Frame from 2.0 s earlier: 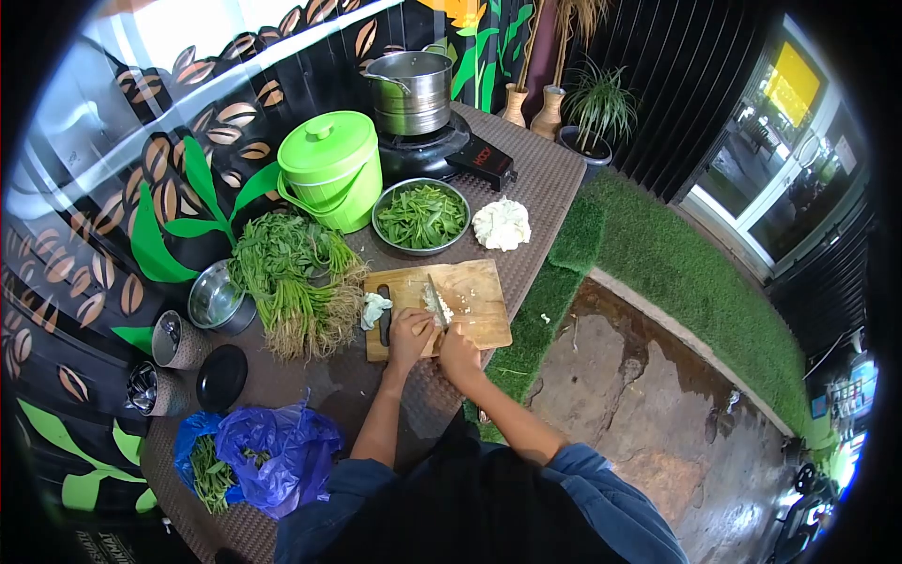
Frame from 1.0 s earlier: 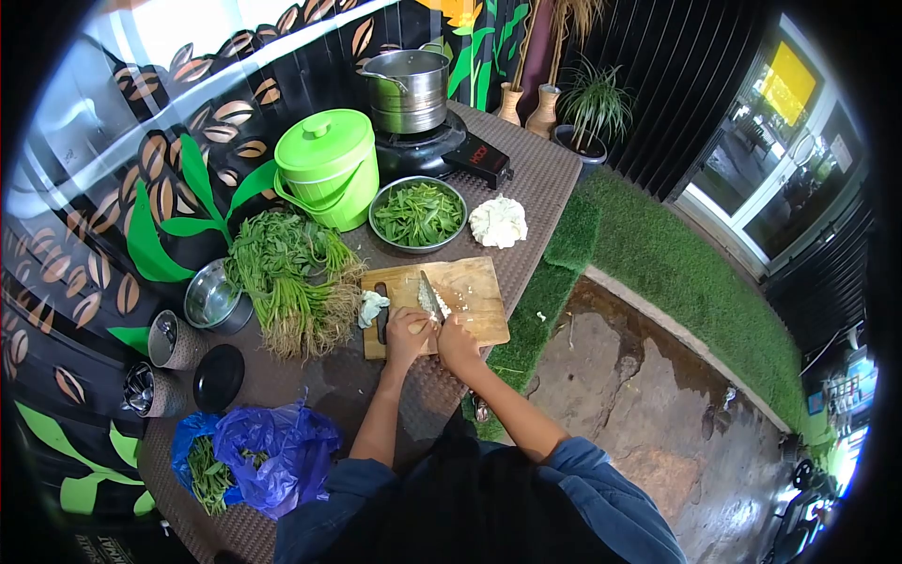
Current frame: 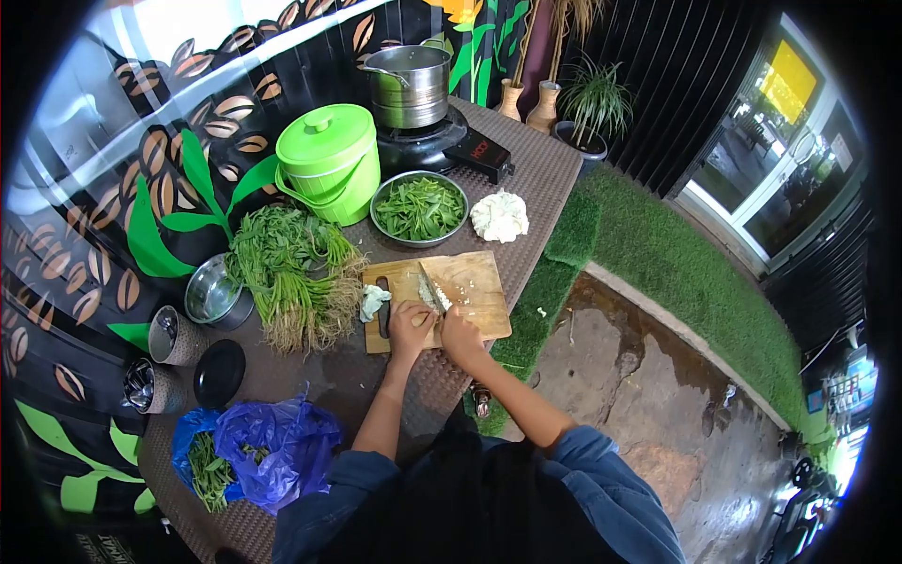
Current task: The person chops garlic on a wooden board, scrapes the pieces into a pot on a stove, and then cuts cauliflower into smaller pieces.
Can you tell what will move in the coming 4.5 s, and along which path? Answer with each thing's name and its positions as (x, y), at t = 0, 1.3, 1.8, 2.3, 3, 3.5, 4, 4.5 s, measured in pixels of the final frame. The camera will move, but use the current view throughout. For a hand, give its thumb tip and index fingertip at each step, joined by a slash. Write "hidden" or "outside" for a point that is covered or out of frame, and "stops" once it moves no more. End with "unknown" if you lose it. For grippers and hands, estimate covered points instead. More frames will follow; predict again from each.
black-handled kitchen knife: (438, 302) (448, 300) (445, 296) (444, 299) (445, 297) (469, 309) (470, 319) (480, 331)
left hand: (432, 311)/(429, 307) (432, 310)/(429, 307) (432, 307)/(429, 305) (430, 306)/(428, 304) (431, 309)/(428, 306) (466, 311)/(440, 282) (458, 295)/(427, 275) (441, 275)/(420, 268)
right hand: (441, 321)/(452, 317) (446, 314)/(463, 312) (443, 311)/(460, 308) (440, 317)/(457, 313) (448, 313)/(463, 309) (484, 304)/(474, 325) (489, 315)/(482, 339) (494, 330)/(492, 352)

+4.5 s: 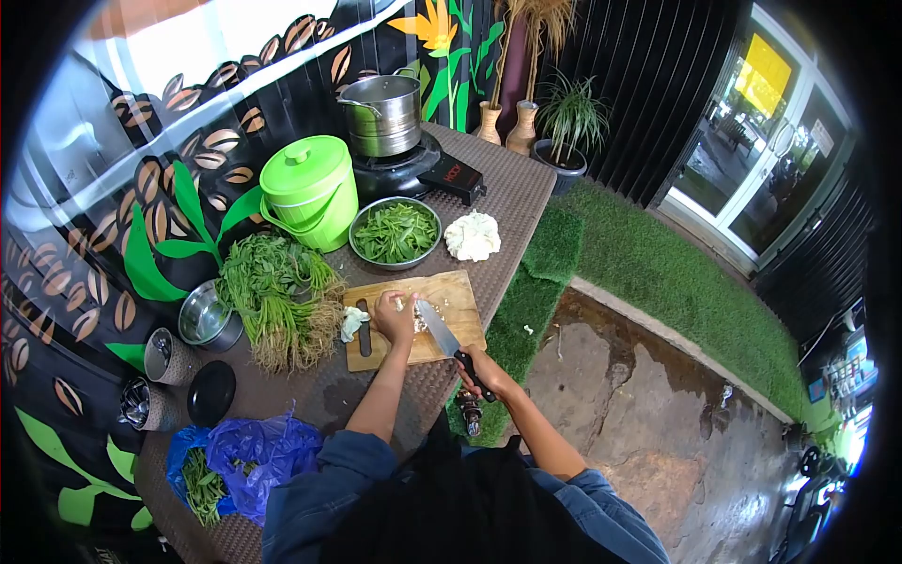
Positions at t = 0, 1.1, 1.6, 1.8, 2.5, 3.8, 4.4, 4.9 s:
black-handled kitchen knife: (451, 345) (446, 334) (457, 344) (460, 339) (447, 340) (455, 329) (460, 306) (502, 282)
wooden cutting board: (413, 320) (413, 320) (413, 320) (413, 320) (413, 320) (413, 320) (410, 321) (429, 304)
pile of chopped garlic: (419, 316) (419, 316) (419, 316) (419, 316) (419, 316) (419, 316) (419, 316) (444, 297)
cauliflower chunk: (354, 321) (354, 321) (354, 321) (354, 321) (354, 321) (386, 246) stops
left hand: (415, 294)/(396, 289) (457, 326)/(406, 287) (423, 302)/(382, 274) (415, 302)/(398, 290) (397, 316)/(404, 304) (394, 259)/(386, 246) (367, 339)/(341, 324) (387, 330)/(388, 307)
right hand: (464, 344)/(464, 365) (458, 354)/(467, 341) (469, 365)/(483, 355) (475, 366)/(489, 358) (464, 363)/(478, 358) (460, 345)/(471, 352) (469, 319)/(474, 318) (511, 298)/(510, 302)

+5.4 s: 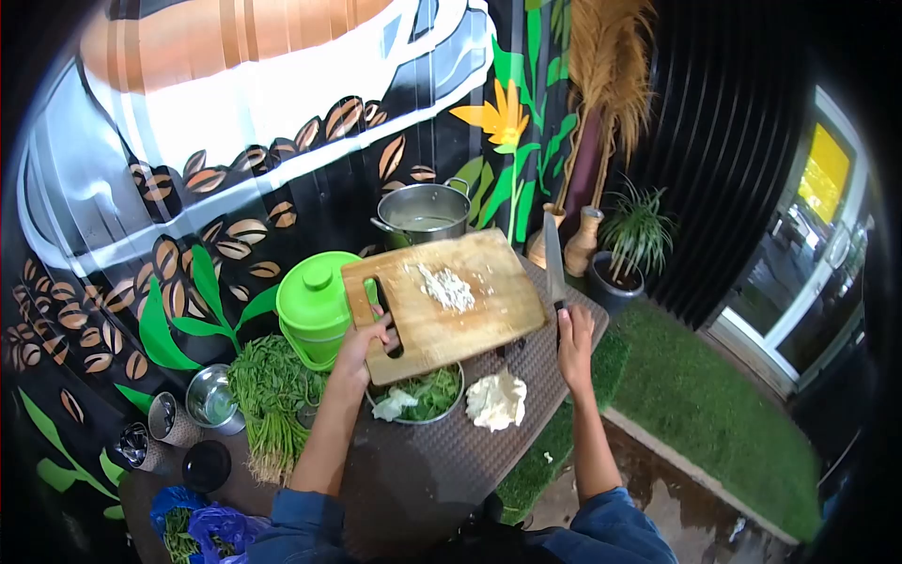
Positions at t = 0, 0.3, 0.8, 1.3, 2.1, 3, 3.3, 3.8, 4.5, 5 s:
black-handled kitchen knife: (557, 282) (518, 204) (405, 194) (427, 192) (455, 204) (455, 199) (448, 197) (503, 224) (456, 205) (516, 220)
wooden cutting board: (444, 305) (419, 214) (406, 193) (398, 195) (374, 204) (379, 202) (379, 204) (361, 197) (368, 195) (383, 247)
pile of chopped garlic: (447, 289) (418, 200) (407, 182) (410, 182) (445, 198) hidden hidden (444, 215) (444, 215) hidden
left hand: (387, 337)/(378, 308) (383, 240)/(369, 216) (379, 208)/(362, 194) (374, 212)/(356, 198) (355, 213)/(338, 205) (358, 205)/(344, 198) (356, 210)/(341, 202) (340, 205)/(326, 198) (352, 195)/(342, 185) (331, 284)/(313, 251)
right hand: (562, 310)/(564, 314) (527, 219)/(527, 230) (422, 210)/(429, 204) (441, 205)/(447, 202) (458, 213)/(466, 213) (461, 202)/(468, 205) (463, 197)/(460, 213) (512, 219)/(513, 237) (465, 210)/(466, 225) (515, 232)/(507, 237)

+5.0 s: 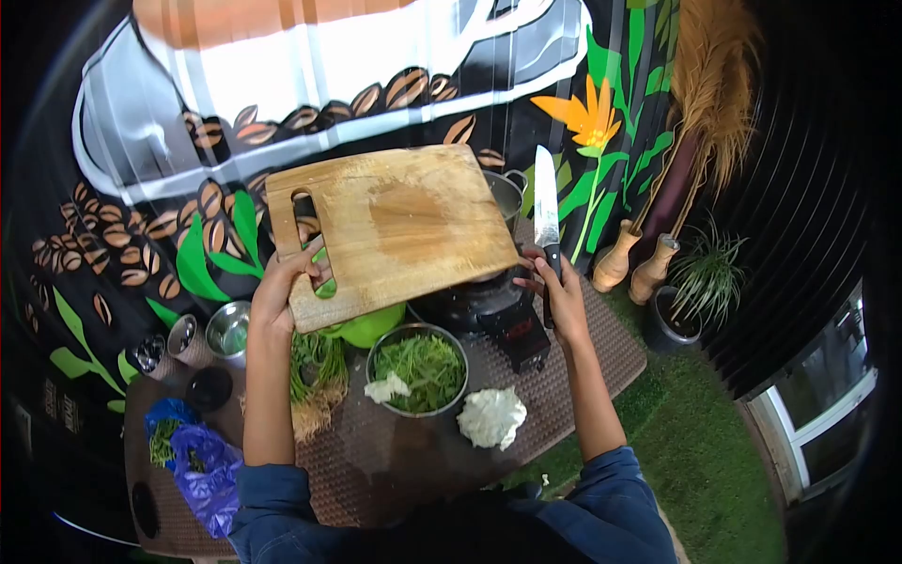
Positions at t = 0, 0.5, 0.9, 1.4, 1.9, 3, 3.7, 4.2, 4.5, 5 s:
black-handled kitchen knife: (548, 237) (495, 397) (473, 491) (444, 483) (436, 472) (380, 493) (382, 498) (412, 502) (422, 511) (420, 484)
wooden cutting board: (393, 234) (391, 413) (373, 486) (363, 471) stops
cauliflower chunk: (386, 386) (386, 386) (386, 386) (389, 393) (379, 462) (382, 467) (388, 418) (403, 402) stops
left hand: (315, 266)/(307, 229) (318, 402)/(322, 391) (334, 418)/(335, 406) (382, 418)/(384, 395) (372, 464)/(377, 451) (377, 464)/(377, 455) (381, 409)/(382, 401) (384, 446)/(392, 437) (399, 472)/(410, 466) (382, 473)/(381, 465)
right hand: (542, 250)/(534, 254) (467, 428)/(486, 428) (442, 508)/(461, 512) (424, 503)/(435, 508) (423, 492)/(434, 489) (375, 509)/(389, 513) (379, 521)/(395, 523) (403, 524)/(405, 527) (412, 531)/(411, 538) (414, 503)/(425, 505)

